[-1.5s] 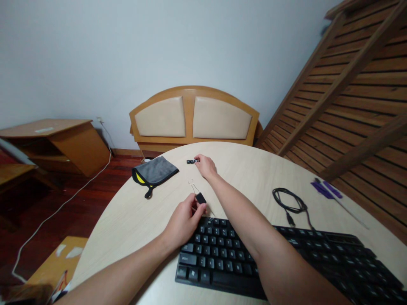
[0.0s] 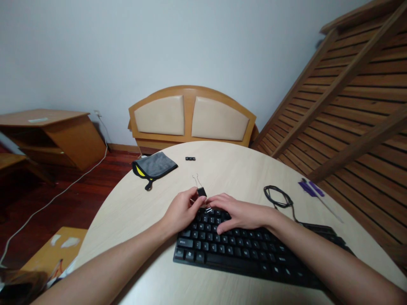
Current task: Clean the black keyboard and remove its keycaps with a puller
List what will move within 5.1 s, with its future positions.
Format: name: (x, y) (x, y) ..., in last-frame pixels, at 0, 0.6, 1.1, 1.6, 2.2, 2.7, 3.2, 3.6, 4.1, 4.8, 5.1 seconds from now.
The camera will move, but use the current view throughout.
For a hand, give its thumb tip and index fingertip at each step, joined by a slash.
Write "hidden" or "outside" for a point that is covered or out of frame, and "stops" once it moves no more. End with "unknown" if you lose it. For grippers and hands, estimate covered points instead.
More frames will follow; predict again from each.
black keycap: hidden hidden hidden (209, 207) (208, 205) (212, 180) (202, 160) (199, 158) stops
right hand: (217, 235)/(205, 212) (207, 217)/(208, 213) (208, 214)/(207, 213) (208, 215)/(207, 206) (209, 207)/(204, 205) (213, 183)/(207, 179) (198, 160)/(201, 156) (197, 161)/(200, 157) (196, 160)/(199, 156) (202, 167)/(201, 163) (216, 202)/(209, 202)

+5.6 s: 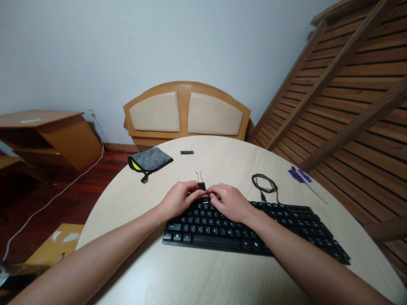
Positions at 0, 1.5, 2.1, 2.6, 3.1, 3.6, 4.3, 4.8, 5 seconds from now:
black keyboard: (245, 228) (245, 228) (245, 228) (245, 228) (245, 228) (245, 228) (245, 228) (242, 227) (233, 227)
black keycap: hidden (204, 196) (207, 185) (204, 164) (197, 153) stops
right hand: (211, 194)/(204, 196) (205, 202)/(201, 199) (209, 189)/(205, 184) (204, 166)/(204, 164) (197, 155)/(199, 151) (195, 153)/(197, 151) (201, 166)/(199, 154) (221, 216)/(215, 199) (210, 215)/(206, 199)

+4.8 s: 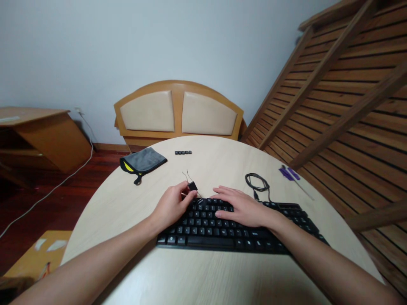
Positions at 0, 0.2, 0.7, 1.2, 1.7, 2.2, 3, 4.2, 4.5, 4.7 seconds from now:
black keyboard: (237, 225) (228, 226) (223, 219) stops
black keycap: hidden hidden hidden hidden hidden (199, 194) (200, 189) (198, 154) stops
right hand: (216, 216)/(211, 199) (206, 215)/(202, 200) (203, 210)/(201, 202) (203, 211)/(199, 201) (196, 203)/(196, 201) (195, 201)/(195, 199) (197, 198)/(195, 194) (196, 156)/(199, 152) (195, 157)/(198, 153) unknown

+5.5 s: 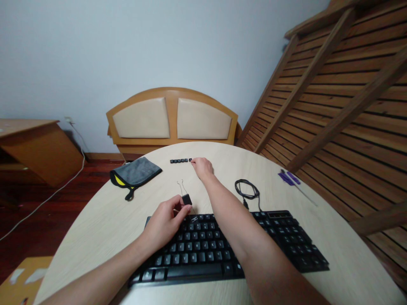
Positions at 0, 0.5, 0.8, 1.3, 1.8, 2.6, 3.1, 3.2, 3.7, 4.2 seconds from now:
black keycap puller with wire ends: (186, 200) (186, 200) (186, 200) (189, 200) (190, 203) (196, 213) (193, 205) (192, 205) (189, 201) (189, 201)
left hand: (191, 205)/(185, 214) (190, 205)/(185, 214) (190, 205)/(185, 214) (193, 207)/(189, 216) (194, 209)/(193, 215) (197, 217)/(192, 225) (196, 211)/(191, 219) stops
right hand: (191, 166)/(193, 162) (190, 167)/(193, 163) (190, 167)/(192, 163) (194, 177)/(195, 173) (213, 232)/(205, 212) (207, 232)/(201, 220) (200, 230)/(196, 220) (197, 227)/(195, 221) (197, 225)/(195, 219) (196, 228)/(195, 220)

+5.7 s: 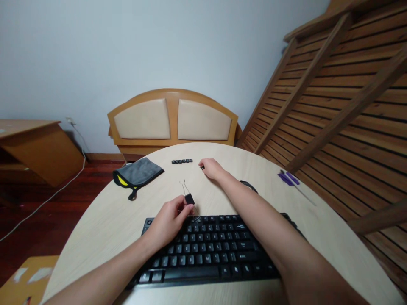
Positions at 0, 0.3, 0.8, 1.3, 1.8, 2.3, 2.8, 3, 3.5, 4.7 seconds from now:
black keycap puller with wire ends: (189, 199) (189, 199) (189, 199) (189, 199) (189, 199) (189, 200) (190, 200) (192, 201) (195, 206) (207, 189)
black keycap: (202, 167) (196, 164) (198, 164) (198, 163) stops
left hand: (193, 204)/(191, 213) (193, 204)/(191, 213) (193, 205)/(191, 212) (193, 205)/(191, 212) (194, 204)/(192, 212) (193, 205)/(192, 213) (195, 206)/(192, 215) (196, 207)/(193, 216) (199, 210)/(198, 218) (211, 193)/(208, 200)
right hand: (197, 168)/(198, 164) (192, 165)/(194, 162) (196, 164)/(197, 161) (197, 168)/(199, 165) (195, 168)/(195, 164) (194, 169)/(194, 163) (201, 184)/(204, 186) (211, 208)/(210, 210) (210, 232)/(203, 215) (211, 228)/(205, 217)

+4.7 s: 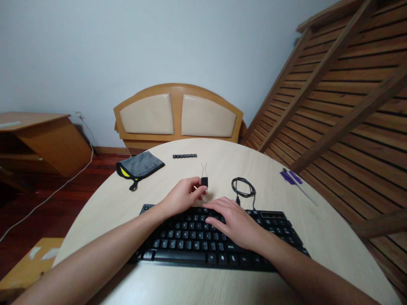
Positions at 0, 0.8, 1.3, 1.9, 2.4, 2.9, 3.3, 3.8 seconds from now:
black keycap puller with wire ends: (204, 182) (198, 187) (197, 188) (197, 190) (199, 196) (198, 192) (200, 201) (198, 191)
left hand: (208, 187)/(205, 193) (202, 193)/(197, 200) (201, 195)/(195, 201) (200, 198)/(196, 203) (201, 202)/(195, 208) (201, 199)/(196, 204) (202, 206)/(196, 210) (201, 198)/(195, 204)
right hand: (206, 221)/(201, 210) (204, 211)/(203, 210) (204, 210)/(202, 209) (204, 210)/(201, 209) (204, 210)/(203, 210) (203, 210)/(202, 210) stops

